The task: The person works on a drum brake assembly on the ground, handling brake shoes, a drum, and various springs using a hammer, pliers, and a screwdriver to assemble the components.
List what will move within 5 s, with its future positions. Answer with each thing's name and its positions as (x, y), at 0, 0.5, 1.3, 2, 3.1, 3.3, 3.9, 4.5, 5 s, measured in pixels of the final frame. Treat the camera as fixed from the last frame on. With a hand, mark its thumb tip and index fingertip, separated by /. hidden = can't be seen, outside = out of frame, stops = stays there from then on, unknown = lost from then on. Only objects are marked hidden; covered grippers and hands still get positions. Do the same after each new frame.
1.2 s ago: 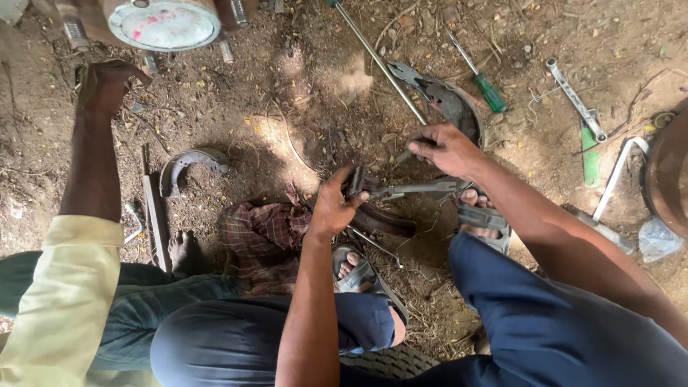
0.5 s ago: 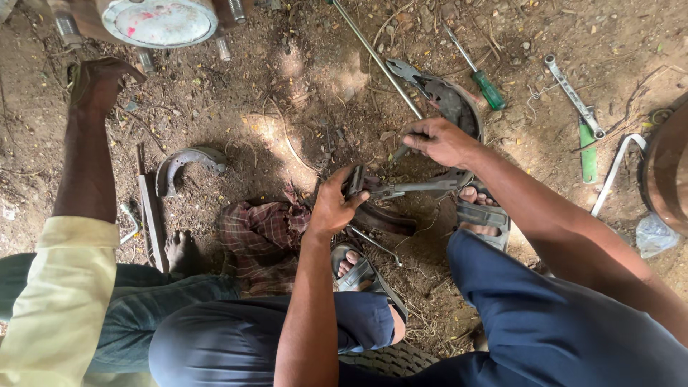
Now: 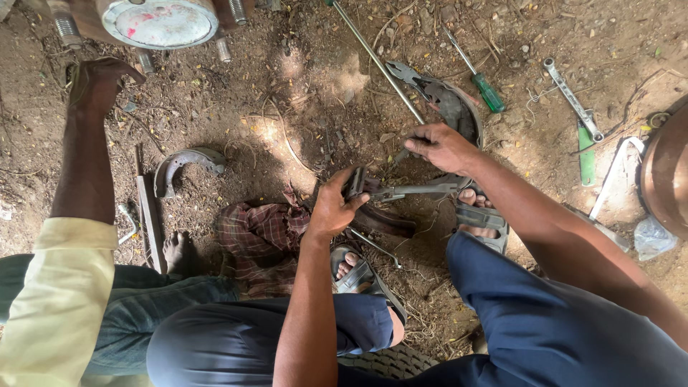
thin gray brake spring: (407, 151) (407, 151) (409, 167) (406, 169) (403, 169) (405, 166) stops
left hand: (369, 196)/(362, 165) (371, 198)/(362, 165) (372, 198)/(361, 162) (367, 193)/(353, 158) (368, 183)/(352, 155) (370, 181)/(352, 160) (376, 186)/(359, 163) (373, 184)/(363, 167) (377, 193)/(363, 165)
right hand: (406, 146)/(407, 147) (406, 145)/(409, 140) (416, 162)/(417, 165) (418, 171)/(419, 157) (420, 174)/(417, 165) (421, 170)/(418, 161) (424, 168)/(420, 161) stops

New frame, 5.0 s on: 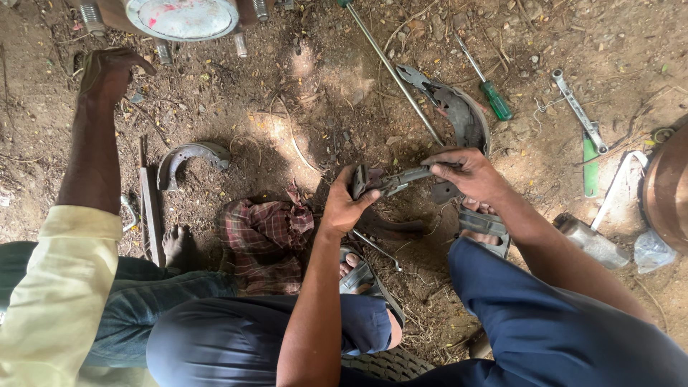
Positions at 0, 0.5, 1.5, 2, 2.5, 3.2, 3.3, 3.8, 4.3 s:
thin gray brake spring: (415, 171) (414, 170) (413, 177) (412, 181) (412, 182) (409, 186) (409, 186) (398, 167) (392, 159)
left hand: (383, 194)/(369, 166) (377, 187)/(367, 167) (380, 193)/(373, 179) (379, 198)/(374, 184) (374, 198)/(368, 180) (376, 202)/(369, 189) (375, 201)/(369, 187) (367, 185)/(362, 167) (363, 171)/(353, 155)
right hand: (433, 172)/(425, 166) (443, 151)/(427, 165) (426, 178)/(423, 172) (426, 179)/(419, 169) (448, 187)/(439, 169) (442, 189)/(438, 186) (446, 187)/(440, 184) (469, 174)/(466, 172) (467, 141)/(497, 115)

